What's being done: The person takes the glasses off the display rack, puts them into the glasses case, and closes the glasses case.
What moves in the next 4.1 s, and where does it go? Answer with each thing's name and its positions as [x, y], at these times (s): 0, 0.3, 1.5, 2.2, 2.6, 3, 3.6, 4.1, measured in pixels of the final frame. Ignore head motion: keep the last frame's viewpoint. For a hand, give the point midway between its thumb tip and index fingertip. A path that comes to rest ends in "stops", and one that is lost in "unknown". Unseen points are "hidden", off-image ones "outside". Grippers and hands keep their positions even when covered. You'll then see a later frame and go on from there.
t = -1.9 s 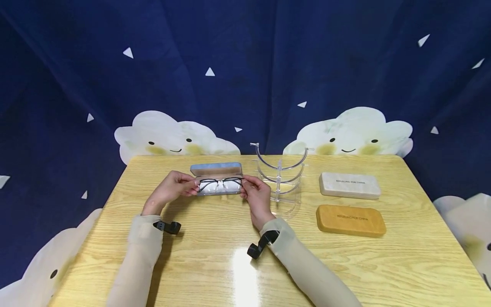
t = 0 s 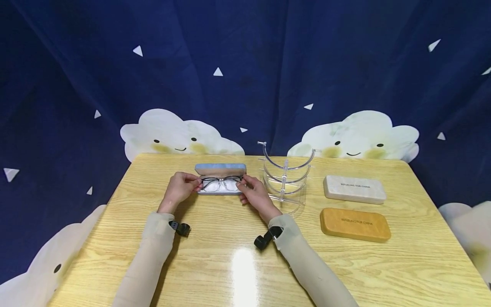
left hand: [203, 181] [202, 181] [199, 167] [200, 172] [200, 173] [201, 174] [202, 178] [202, 178]

